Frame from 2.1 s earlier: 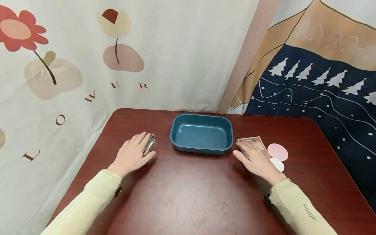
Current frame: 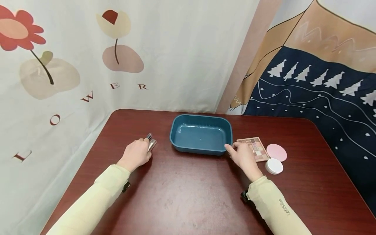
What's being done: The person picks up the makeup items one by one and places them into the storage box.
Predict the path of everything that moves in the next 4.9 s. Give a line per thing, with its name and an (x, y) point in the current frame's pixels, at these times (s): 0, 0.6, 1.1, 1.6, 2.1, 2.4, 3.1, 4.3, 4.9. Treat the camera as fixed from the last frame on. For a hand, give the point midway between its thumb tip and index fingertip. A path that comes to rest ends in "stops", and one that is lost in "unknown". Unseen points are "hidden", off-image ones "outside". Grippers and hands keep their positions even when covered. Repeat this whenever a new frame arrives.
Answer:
small beige makeup tube with clear cap: (152, 146) (154, 140) (162, 134) (172, 130) (180, 131) (184, 131) hidden (183, 139) (183, 139)
left hand: (141, 148) (144, 144) (153, 139) (164, 136) (173, 137) (176, 135) (178, 141) (176, 134) (159, 134)

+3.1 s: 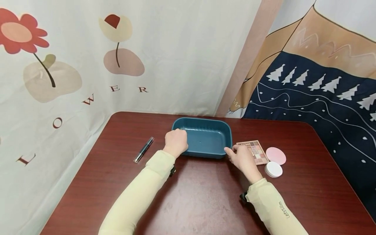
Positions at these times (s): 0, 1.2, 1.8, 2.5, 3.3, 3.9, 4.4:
black makeup pencil: (144, 150) (144, 150) (144, 150) (144, 150) (148, 147) (148, 146) (153, 140)
left hand: (178, 144) (176, 137) (159, 137) (141, 143) (139, 150) (140, 149) (144, 146)

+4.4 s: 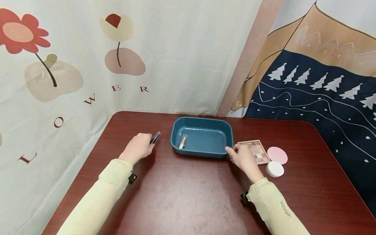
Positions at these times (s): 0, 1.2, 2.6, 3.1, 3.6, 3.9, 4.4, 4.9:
black makeup pencil: (153, 140) (178, 128) (191, 134) (193, 136) (192, 137) (189, 139) stops
left hand: (145, 145) (172, 134) (185, 139) (184, 141) (186, 142) (184, 140) (180, 137) (175, 139)

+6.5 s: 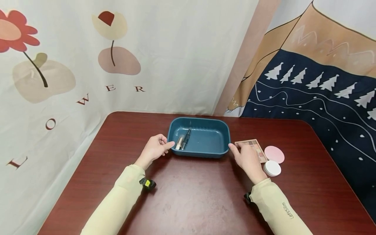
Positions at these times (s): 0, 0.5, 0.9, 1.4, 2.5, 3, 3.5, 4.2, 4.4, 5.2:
square eyeshadow palette: (251, 151) (251, 151) (251, 151) (250, 152) (247, 148) (245, 144) (241, 139) (232, 134) (229, 133) (219, 131)
right hand: (228, 145) (240, 150) (244, 152) (242, 153) (243, 146) (242, 140) (238, 136) (228, 130) (225, 130) (214, 129)

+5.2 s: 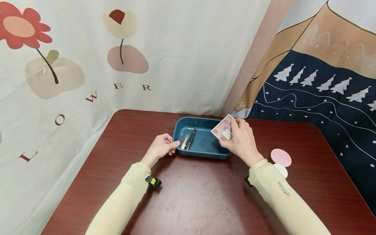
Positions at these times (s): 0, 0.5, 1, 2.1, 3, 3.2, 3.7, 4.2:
square eyeshadow palette: (226, 132) (220, 134) (215, 136) (214, 142) stops
right hand: (220, 130) (214, 134) (209, 138) (206, 142) (206, 144) (206, 144) (206, 143) (214, 144)

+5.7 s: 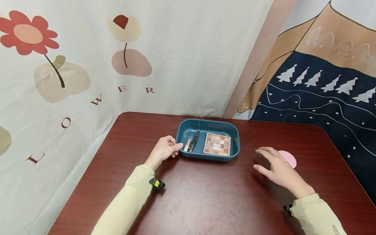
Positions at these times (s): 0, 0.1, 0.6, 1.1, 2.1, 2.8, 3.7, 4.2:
round white cosmetic jar: (283, 173) (283, 173) (283, 173) (282, 173) (279, 171) (273, 166) (260, 155) (251, 147)
right hand: (250, 159) (252, 161) (260, 166) (267, 170) (268, 169) (262, 164) (251, 153) (241, 146)

